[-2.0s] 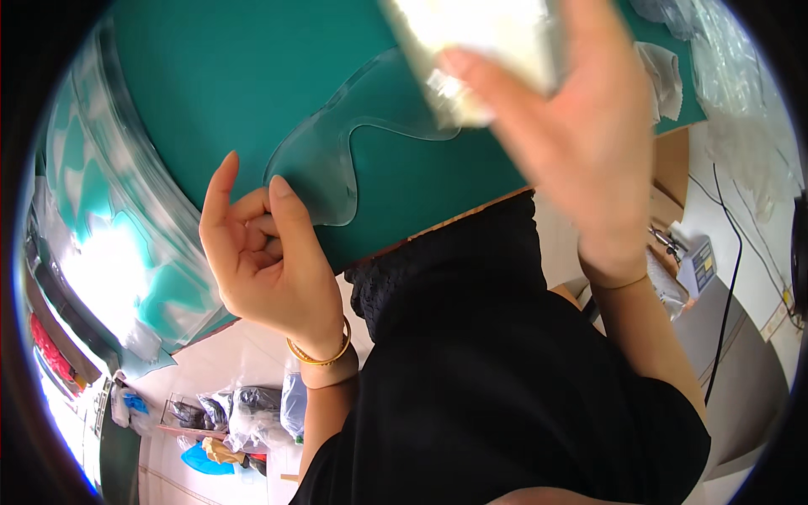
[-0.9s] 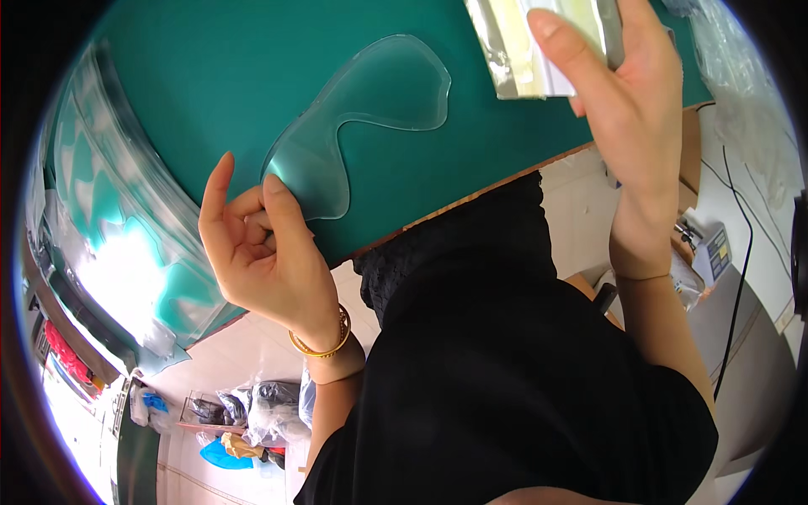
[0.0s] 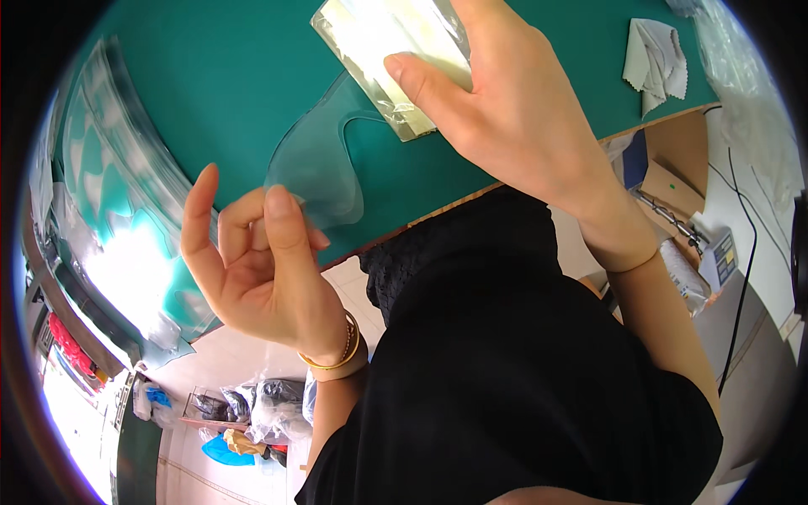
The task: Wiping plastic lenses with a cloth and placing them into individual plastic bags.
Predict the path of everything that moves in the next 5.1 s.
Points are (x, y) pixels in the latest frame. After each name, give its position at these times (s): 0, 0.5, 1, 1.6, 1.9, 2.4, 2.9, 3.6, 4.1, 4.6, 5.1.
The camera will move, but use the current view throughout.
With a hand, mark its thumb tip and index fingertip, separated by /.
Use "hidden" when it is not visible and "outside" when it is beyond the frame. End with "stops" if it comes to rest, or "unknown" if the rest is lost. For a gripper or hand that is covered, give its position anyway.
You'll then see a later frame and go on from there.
gold and white squeegee card: (391, 57) (315, 80) (289, 122) (315, 91) (310, 88) (305, 87) (260, 154) outside stops
white wiping cloth: (656, 63) (656, 63) (656, 63) (656, 63) (656, 63) (656, 63) (656, 63) (656, 63) (656, 63) (656, 63) (464, 95)
clear goggle lens: (343, 107) (343, 107) (343, 107) (343, 107) (343, 107) (343, 107) (343, 107) (361, 108) hidden hidden hidden
thin lens-shaped film: (318, 145) (306, 174) (304, 189) (312, 175) (308, 178) (313, 174) (313, 174) (355, 108) hidden hidden hidden
left hand: (276, 187)/(214, 171) (293, 203)/(223, 177) (315, 222)/(237, 180) (313, 210)/(247, 172) (300, 207)/(235, 177) (321, 225)/(253, 181) (316, 234)/(259, 203) (313, 139)/(297, 98) unknown
right hand: (410, 59)/outside (343, 96)/(365, 51) (325, 144)/(347, 103) (326, 95)/(342, 34) (325, 102)/(339, 37) (322, 117)/(345, 62) (305, 191)/(292, 135) unknown

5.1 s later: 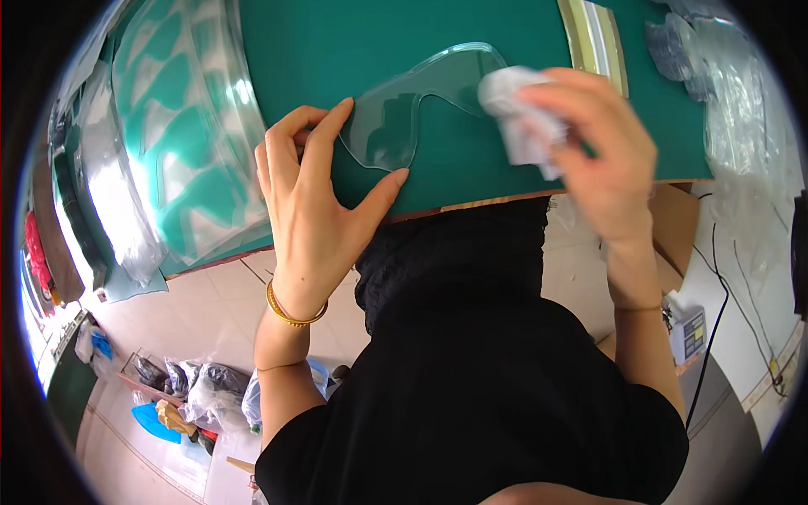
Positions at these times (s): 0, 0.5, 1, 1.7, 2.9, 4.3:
white wiping cloth: (524, 114) (425, 103) (509, 94) (399, 113) (669, 122) (669, 122)
clear goggle lens: (417, 86) (433, 57) (431, 94) (388, 146) (434, 123) (434, 123)
clear plastic sheet with lens cutouts: (187, 133) (187, 133) (187, 133) (187, 133) (187, 133) (195, 157)
left hand: (385, 177)/(351, 108) (404, 174)/(355, 97) (390, 179)/(370, 93) (392, 178)/(355, 115) (161, 199)/(138, 194) (129, 195)/(129, 189)
right hand: (545, 123)/(536, 93) (447, 98)/(425, 82) (509, 89)/(500, 69) (435, 119)/(418, 101) (688, 71)/(684, 50) (158, 198)/(141, 162)

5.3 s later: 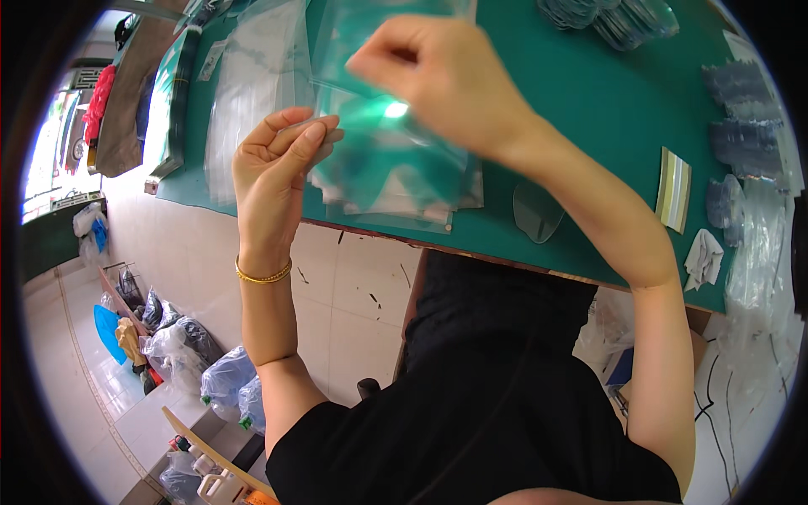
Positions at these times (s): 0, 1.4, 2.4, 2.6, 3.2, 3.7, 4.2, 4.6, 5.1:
gold and white squeegee card: (673, 189) (673, 189) (673, 189) (673, 189) (673, 189) (673, 200) (658, 199) (672, 220) (643, 198)
thin lens-shaped film: (353, 76) (585, 237) (567, 201) (560, 205) (567, 200) (563, 198) (555, 193) (552, 191) (559, 197)
clear plastic sheet with lens cutouts: (389, 126) (440, 98) stops
left hand: (311, 127)/(311, 113) (538, 247)/(536, 234) (509, 211)/(485, 166) unknown
right hand: (368, 67)/(376, 66) (643, 240)/(640, 246) (619, 223)/(616, 239) (620, 224)/(614, 238) (615, 224)/(613, 238) (669, 182)/(696, 177) (633, 210)/(654, 190) (647, 217)/(666, 201) (621, 194)/(638, 183)

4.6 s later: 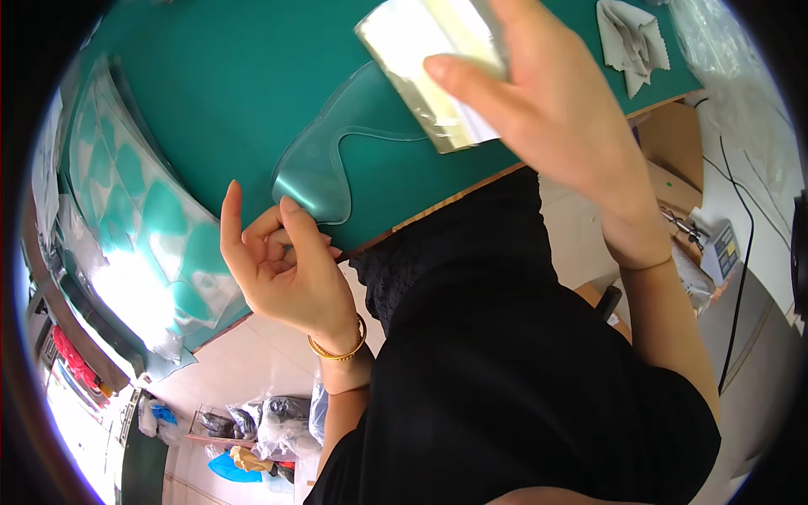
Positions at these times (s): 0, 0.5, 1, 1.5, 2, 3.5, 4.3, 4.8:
gold and white squeegee card: (432, 69) (376, 64) (315, 84) (291, 116) (284, 127) outside stops
white wiping cloth: (633, 43) (633, 43) (633, 43) (633, 43) (633, 43) (633, 43) (623, 39) (354, 110)
clear goggle lens: hidden hidden hidden hidden hidden outside (365, 103) (336, 152)
thin lens-shaped film: (335, 130) (319, 153) (312, 177) (311, 193) (312, 194) hidden hidden hidden
left hand: (292, 201)/(236, 186) (286, 203)/(205, 198) (288, 207)/(227, 198) (323, 231)/(244, 199) (331, 235)/(245, 200) unknown
right hand: (454, 62)/(482, 6) (397, 63)/(422, 18) (353, 103)/(363, 63) (321, 127)/(325, 83) (315, 136)/(318, 90) unknown

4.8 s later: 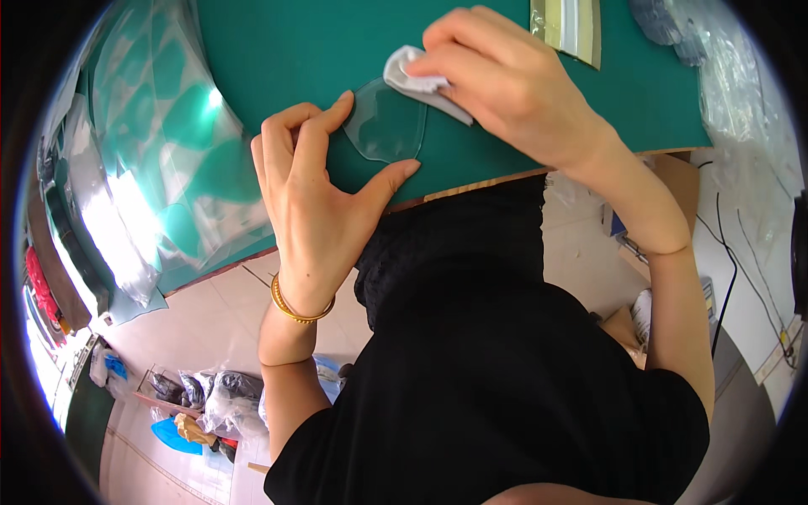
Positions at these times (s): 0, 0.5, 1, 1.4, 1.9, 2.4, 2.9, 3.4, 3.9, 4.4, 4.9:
white wiping cloth: (420, 80) (502, 83) (663, 84) stops
clear goggle lens: (389, 114) (429, 72) (434, 80) stops
thin lens-shaped film: hidden hidden hidden hidden hidden (188, 65) (279, 255) (526, 186) (439, 87) (436, 87) (432, 88)
clear plastic sheet with lens cutouts: (164, 139) (164, 139) (164, 139) (186, 154) (110, 182) (171, 179) (171, 137) stops
left hand: (397, 167)/(349, 102) (398, 161)/(351, 99) (251, 213)/(209, 199) (159, 263)/(167, 252) (138, 279)/(151, 258) (178, 273)/(196, 265) (193, 324)/(213, 258) (422, 234)/(399, 211) (366, 129)/(327, 104) (361, 123)/(314, 96) (355, 124)/(309, 95)
right hand: (438, 95)/(426, 81) (506, 69)/(523, 60) (689, 77)/(693, 64) (250, 43)/(230, 45) (157, 283)/(139, 265) (176, 22)/(183, 36) (341, 262)/(332, 300) (597, 115)/(587, 119) (529, 63)/(529, 79) (523, 67)/(524, 80) (520, 68)/(520, 78)

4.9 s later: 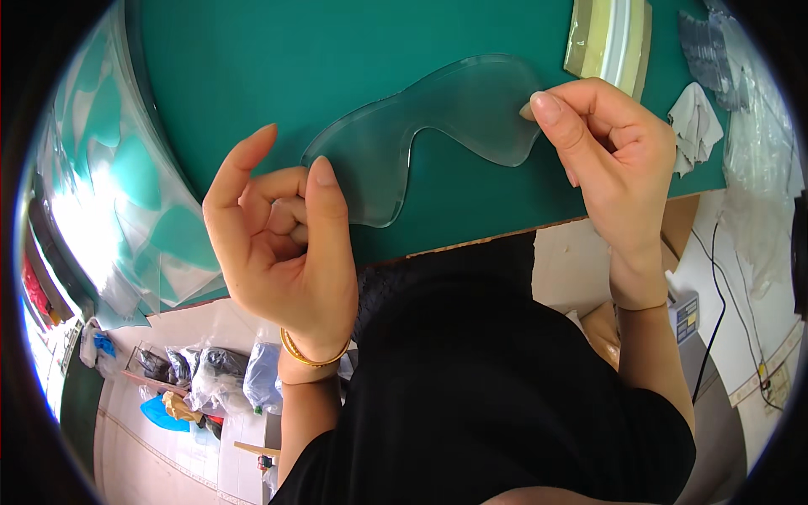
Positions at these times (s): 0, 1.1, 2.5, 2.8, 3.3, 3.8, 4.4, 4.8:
gold and white squeegee card: (609, 42) (609, 42) (554, 86) (526, 70) (526, 59) (456, 43) (356, 94) (408, 57)
thin lens-shaped film: (422, 114) (421, 112) (422, 141) (407, 146) (379, 127) (366, 139) stops
left hand: (322, 166)/(265, 130) (327, 161)/(269, 128) (358, 185)/(266, 118) (338, 199)/(235, 140) (320, 206)/(252, 151) (333, 221)/(266, 150) (347, 221)/(272, 143) (336, 205)/(279, 144)
right hand: (538, 102)/(534, 110) (627, 40)/(671, 41) (573, 110)/(612, 87) (537, 106)/(577, 95) (555, 58)/(595, 60) (484, 41)/(530, 18) (383, 128)/(417, 76) (424, 90)/(465, 52)

